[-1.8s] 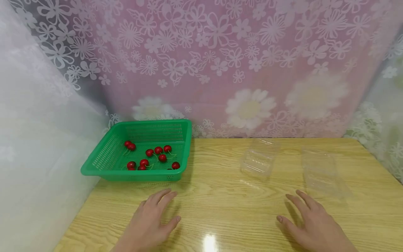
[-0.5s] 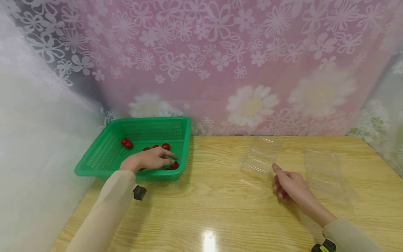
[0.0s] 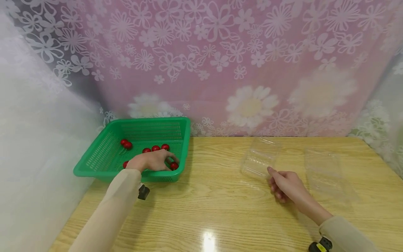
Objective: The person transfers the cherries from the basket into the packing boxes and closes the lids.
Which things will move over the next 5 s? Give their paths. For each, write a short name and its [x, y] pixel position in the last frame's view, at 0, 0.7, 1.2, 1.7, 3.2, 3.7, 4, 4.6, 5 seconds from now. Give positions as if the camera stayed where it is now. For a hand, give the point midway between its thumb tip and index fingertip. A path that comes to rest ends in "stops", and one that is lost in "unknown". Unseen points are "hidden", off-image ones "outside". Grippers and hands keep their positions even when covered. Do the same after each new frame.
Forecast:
clear plastic clamshell box: [260, 160] [259, 162] [260, 162] [260, 163] [260, 165] [257, 166] [255, 168] [250, 170] [247, 170]
pair of red cherries: [173, 167] [170, 165] [171, 168] [171, 168] [169, 157] [169, 152] [169, 147] [181, 144] [194, 149]
left hand: [181, 167] [176, 157] [181, 166] [169, 166] [164, 158] [163, 152] [163, 150] [173, 146] [186, 152]
right hand: [271, 176] [272, 182] [273, 181] [274, 183] [275, 189] [273, 190] [272, 190] [269, 192] [267, 192]

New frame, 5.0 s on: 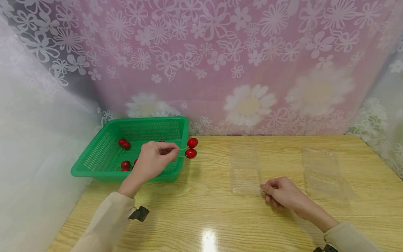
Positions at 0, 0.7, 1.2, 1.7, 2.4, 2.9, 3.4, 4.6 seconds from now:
pair of red cherries: [191, 148] [214, 159] [223, 166] [232, 176] [238, 180] [245, 183] [247, 181] [248, 178]
left hand: [184, 151] [207, 163] [218, 168] [228, 177] [236, 180] [240, 181] [240, 184] [234, 180]
right hand: [265, 190] [260, 192] [259, 192] stops

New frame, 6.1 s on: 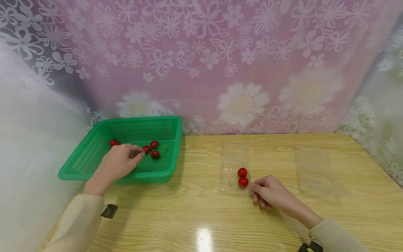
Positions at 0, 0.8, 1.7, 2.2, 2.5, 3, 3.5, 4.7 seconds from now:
pair of red cherries: [129, 166] [129, 166] [131, 166] [131, 166] [131, 165] [130, 167] [134, 164] [147, 147]
left hand: [150, 155] [141, 161] [139, 164] [137, 161] [134, 162] [128, 165] [130, 163] [143, 150]

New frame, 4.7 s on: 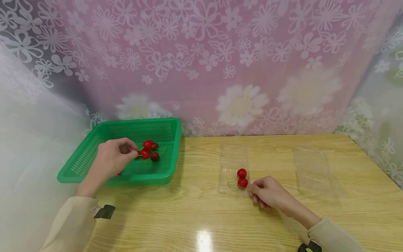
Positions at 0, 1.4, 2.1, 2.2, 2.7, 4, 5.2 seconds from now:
pair of red cherries: [146, 149] [179, 152] [189, 156] [191, 154] [202, 161] [232, 184] [231, 182]
left hand: [142, 152] [173, 157] [183, 160] [185, 159] [196, 163] [228, 182] [228, 182]

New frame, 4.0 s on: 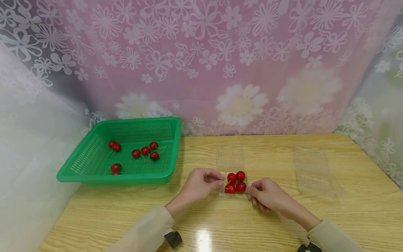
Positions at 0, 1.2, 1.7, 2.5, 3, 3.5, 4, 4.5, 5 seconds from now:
left hand: [228, 181] [227, 182] [228, 177] [197, 162] [169, 158] [142, 153] [132, 152] [121, 157] unknown

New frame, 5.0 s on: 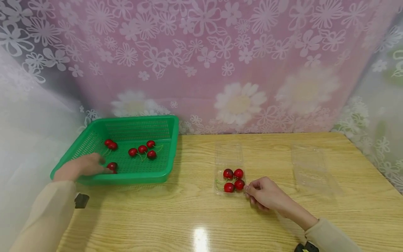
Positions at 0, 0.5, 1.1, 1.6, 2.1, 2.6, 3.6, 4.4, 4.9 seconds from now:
pair of red cherries: [112, 168] [114, 168] [114, 170] [116, 170] [121, 168] [120, 167] [125, 154] [145, 146] [158, 146]

